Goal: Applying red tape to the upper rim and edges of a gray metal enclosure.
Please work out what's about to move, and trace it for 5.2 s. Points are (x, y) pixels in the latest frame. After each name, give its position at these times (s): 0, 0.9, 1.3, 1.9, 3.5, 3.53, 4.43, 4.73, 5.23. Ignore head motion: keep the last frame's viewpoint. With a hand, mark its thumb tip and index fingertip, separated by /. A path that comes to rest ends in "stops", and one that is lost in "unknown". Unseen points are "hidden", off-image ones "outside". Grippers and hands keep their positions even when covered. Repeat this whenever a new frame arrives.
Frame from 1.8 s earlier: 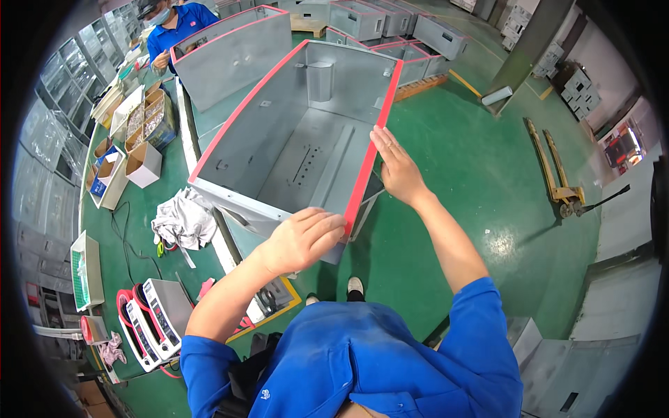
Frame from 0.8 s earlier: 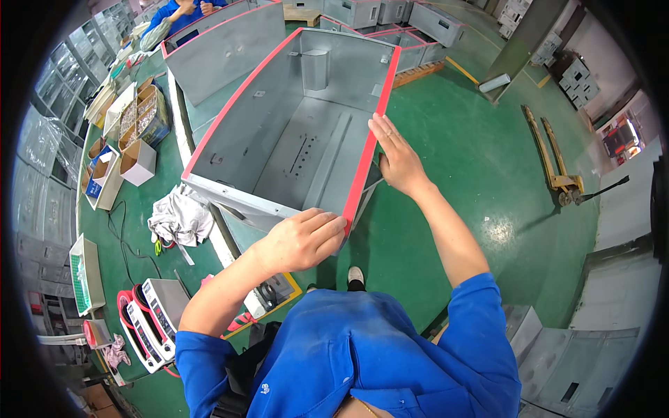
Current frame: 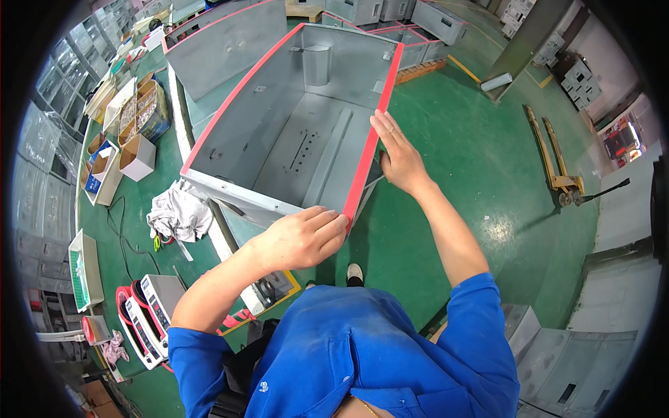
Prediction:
red tape strip: hidden hidden hidden hidden (238, 353) (243, 348) (271, 237) (258, 203) (269, 186)
left hand: (330, 239)/(335, 229) (313, 234)/(318, 220) (339, 248)/(352, 229) (305, 233)/(290, 199) (263, 356)/(257, 351) (266, 354)/(261, 348) (190, 242)/(190, 236) (176, 193)/(176, 191) (186, 162)/(186, 164)
right hand: (390, 147)/(375, 119) (352, 263)/(332, 246) (379, 187)/(361, 165) (393, 78)/(390, 61) (264, 363)/(248, 358) (269, 357)/(257, 352) (377, 239)/(379, 226) (370, 217)/(375, 212) (370, 209)/(376, 207)

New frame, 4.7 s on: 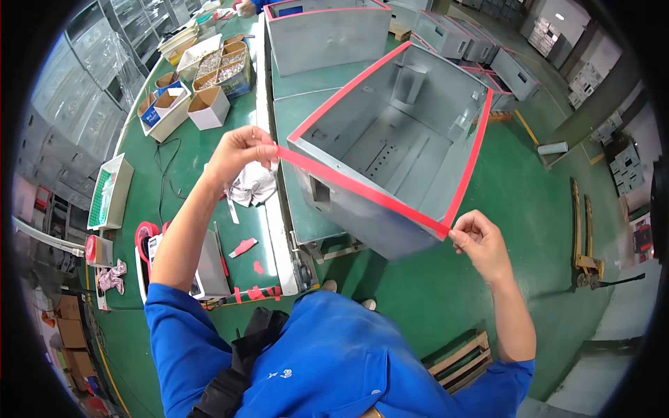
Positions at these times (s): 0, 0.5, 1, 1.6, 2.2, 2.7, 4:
red tape strip: (363, 189) (373, 178) (373, 186) (372, 187) (373, 186) (371, 186) (360, 178)
left hand: (275, 151)/(274, 149) (291, 127)/(289, 129) (287, 128)/(285, 131) (286, 128)/(284, 130) (286, 128)/(284, 130) (285, 130)/(284, 130) (299, 137)/(297, 136)
right hand: (452, 233)/(457, 231) (452, 227)/(455, 227) (441, 229)/(445, 233) (438, 231)/(441, 234) (438, 231)/(441, 233) (438, 232)/(442, 231) (454, 234)/(460, 229)

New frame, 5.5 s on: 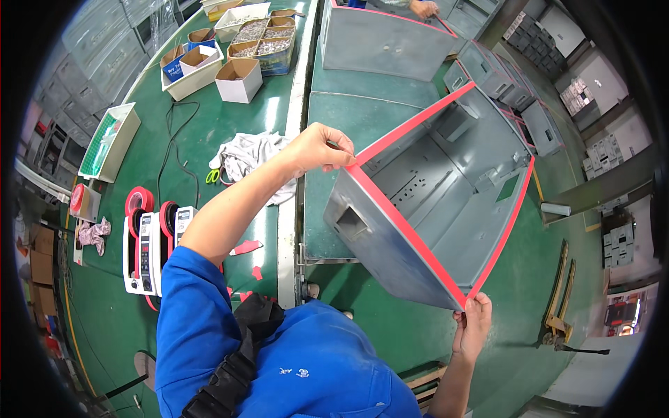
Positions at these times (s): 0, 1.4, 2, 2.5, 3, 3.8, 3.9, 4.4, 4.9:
gray metal enclosure: (431, 196) (431, 196) (431, 196) (431, 196) (431, 196) (431, 196) (431, 196) (431, 196) (429, 179)
red tape strip: (408, 230) (410, 239) (414, 247) stops
left hand: (351, 163)/(349, 161) (343, 152)/(349, 150) (308, 169)/(308, 154) (412, 275)/(431, 255) (415, 277)/(430, 258) (427, 296)/(434, 272) (441, 306)/(446, 284) (439, 300)/(423, 289) (425, 297)/(407, 272)
right hand: (471, 300)/(475, 294) (467, 300)/(473, 286) (457, 239)/(439, 229) (401, 204)/(376, 227) (407, 205)/(371, 222) (472, 254)/(448, 230) (465, 266)/(446, 237) (301, 196)/(293, 149) (456, 299)/(444, 283)

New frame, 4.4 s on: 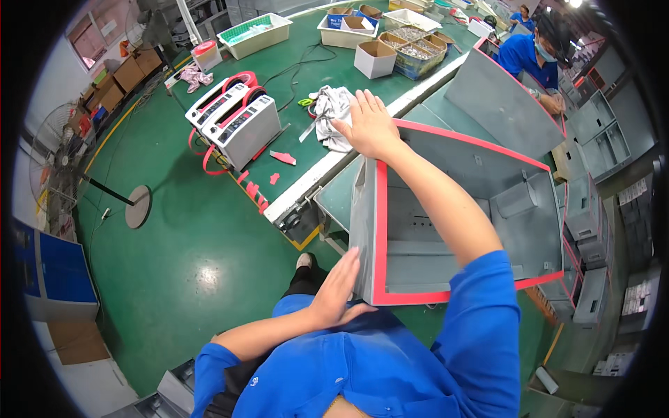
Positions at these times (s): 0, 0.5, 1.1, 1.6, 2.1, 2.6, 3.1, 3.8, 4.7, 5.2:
gray metal enclosure: (455, 217) (451, 209) (440, 163) (460, 179) stops
red tape strip: (207, 168) (207, 168) (199, 153) (219, 190) (353, 306) (511, 336) (557, 264) (569, 207) (556, 206) (552, 205)
left hand: (370, 303)/(361, 261) (363, 291)/(364, 245) (208, 156)/(198, 149) (221, 191)/(220, 195) (342, 302)/(349, 297) (448, 324)/(449, 320) (492, 267)/(488, 267) (524, 266)/(523, 268) (529, 273)/(528, 279) (527, 274)/(527, 282)
right hand: (335, 122)/(356, 95) (381, 305)/(379, 265) (371, 135)/(382, 97) (373, 140)/(391, 101) (355, 303)/(359, 298) (529, 332)/(535, 323) (573, 261)/(574, 260) (558, 174)/(556, 173) (546, 169)/(544, 168) (546, 170)/(544, 170)

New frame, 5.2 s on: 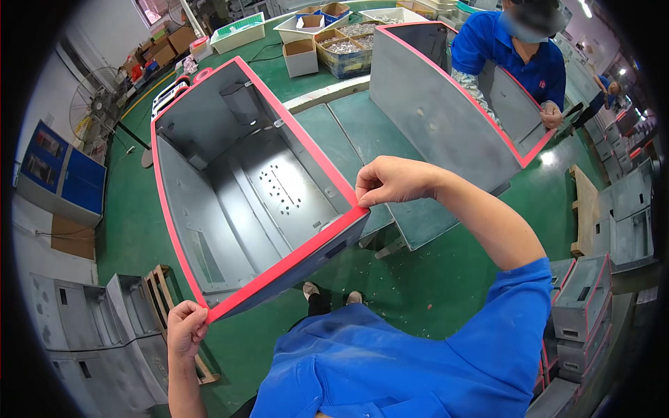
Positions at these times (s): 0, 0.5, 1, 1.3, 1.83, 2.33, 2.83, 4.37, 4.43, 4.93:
red tape strip: (290, 260) (290, 261) (289, 262) (289, 262) (290, 262) (290, 263) (291, 265) (273, 275) stops
left hand: (202, 310)/(198, 316) (202, 311)/(198, 317) (201, 313)/(197, 318) (202, 312)/(197, 317) (202, 312)/(198, 317) (203, 312)/(199, 317) (205, 312)/(200, 318) (218, 307)/(217, 311) stops

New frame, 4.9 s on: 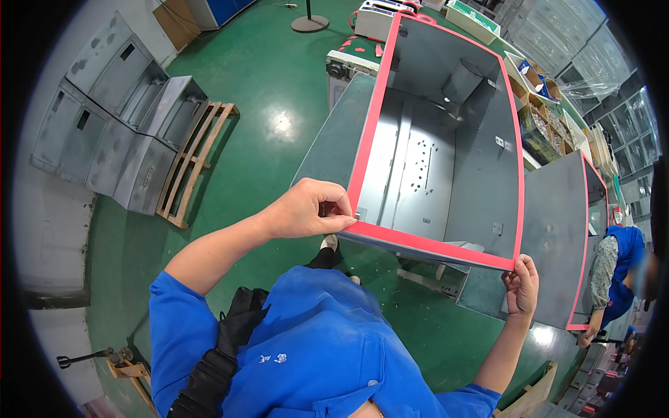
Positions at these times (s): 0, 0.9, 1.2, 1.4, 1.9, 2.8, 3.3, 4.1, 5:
gray metal enclosure: (436, 148) (436, 148) (436, 148) (436, 148) (425, 162) (433, 148) stops
left hand: (350, 221)/(342, 222) (340, 221)/(331, 216) (333, 218)/(332, 202) (339, 213)/(353, 192) (327, 238)/(362, 231) (367, 226)/(410, 222) (460, 239)/(457, 259) (454, 245)/(458, 261) (320, 235)/(362, 241)

